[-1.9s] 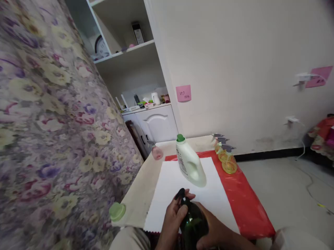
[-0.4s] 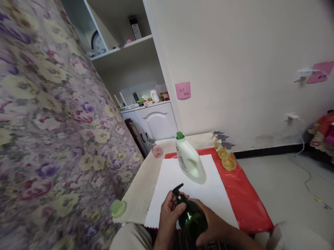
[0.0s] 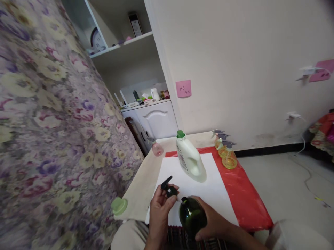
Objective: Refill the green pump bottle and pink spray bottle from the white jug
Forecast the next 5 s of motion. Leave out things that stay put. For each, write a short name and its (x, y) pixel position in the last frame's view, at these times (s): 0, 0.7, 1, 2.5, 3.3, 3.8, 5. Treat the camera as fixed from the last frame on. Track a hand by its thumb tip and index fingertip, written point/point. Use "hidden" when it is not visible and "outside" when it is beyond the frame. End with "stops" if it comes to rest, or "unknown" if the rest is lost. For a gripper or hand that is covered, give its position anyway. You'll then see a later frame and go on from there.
dark green round bottle: (193, 216) (194, 209) (194, 207) (185, 194) (180, 194) stops
black pump head with tube: (170, 189) (146, 187) (145, 191) (163, 177) stops
left hand: (175, 195)/(171, 186) (151, 188)/(148, 184) (148, 190)/(147, 189) (162, 177)/(162, 176) (161, 181)/(166, 177) (160, 184)/(163, 178) (161, 188)/(163, 181)
right hand: (199, 247)/(188, 199) (196, 231)/(193, 191) (196, 227)/(194, 191) (183, 208)/(188, 182) (186, 210)/(192, 185) (195, 217)/(194, 199) (189, 162)/(193, 161)

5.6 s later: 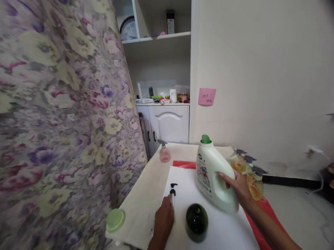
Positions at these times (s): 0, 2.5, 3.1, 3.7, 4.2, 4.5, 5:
white jug with green spout: (216, 177) (264, 241) (263, 240) (263, 240) (263, 239) stops
left hand: (170, 205)/(172, 195) (203, 218)/(203, 207) stops
right hand: (220, 174)/(225, 180) (253, 235)/(239, 204) (249, 233)/(235, 202) (248, 232)/(236, 205) (247, 231)/(236, 203) (245, 231)/(233, 202) (247, 230)/(233, 199)

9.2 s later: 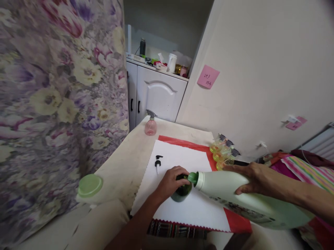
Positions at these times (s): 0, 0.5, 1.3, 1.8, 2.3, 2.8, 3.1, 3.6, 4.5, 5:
white jug with green spout: (245, 198) (246, 198) (245, 198) (246, 197) (246, 197) (246, 197) (246, 197) (246, 198) (243, 203) (231, 182)
right hand: (235, 192)/(223, 171) (236, 192)/(223, 170) (235, 192)/(223, 171) (235, 191)/(223, 171) (236, 192)/(224, 172) (236, 191)/(224, 172) (236, 192)/(224, 173) (236, 192)/(224, 173) (235, 196)/(226, 176) (236, 173)/(234, 158)

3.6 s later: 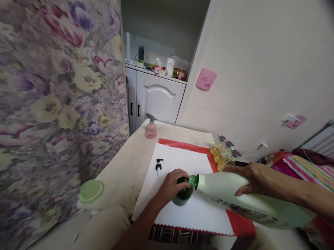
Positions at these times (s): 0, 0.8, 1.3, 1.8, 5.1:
dark green round bottle: (182, 192) (181, 192) (183, 191) (183, 189) (189, 197)
white jug with green spout: (246, 199) (244, 205) (231, 184) (203, 155) (203, 157)
left hand: (190, 186)/(192, 181) (190, 185)/(192, 180) (188, 185)/(191, 178) (187, 187)/(189, 178) (162, 168)/(158, 166)
right hand: (236, 194)/(224, 174) (236, 198)/(226, 178) (236, 175)/(234, 159) (211, 155)/(218, 147) (211, 203)/(206, 191)

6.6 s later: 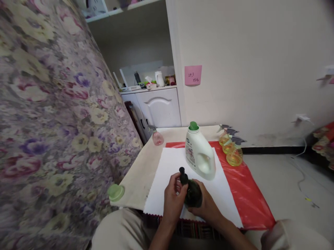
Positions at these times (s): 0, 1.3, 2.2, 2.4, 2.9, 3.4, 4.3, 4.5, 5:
left hand: (187, 184)/(183, 174) (189, 186)/(190, 182) (190, 186)/(190, 180) (189, 186)/(191, 176) (192, 185)/(191, 176) (191, 185)/(188, 174) (192, 185)/(187, 174) stops

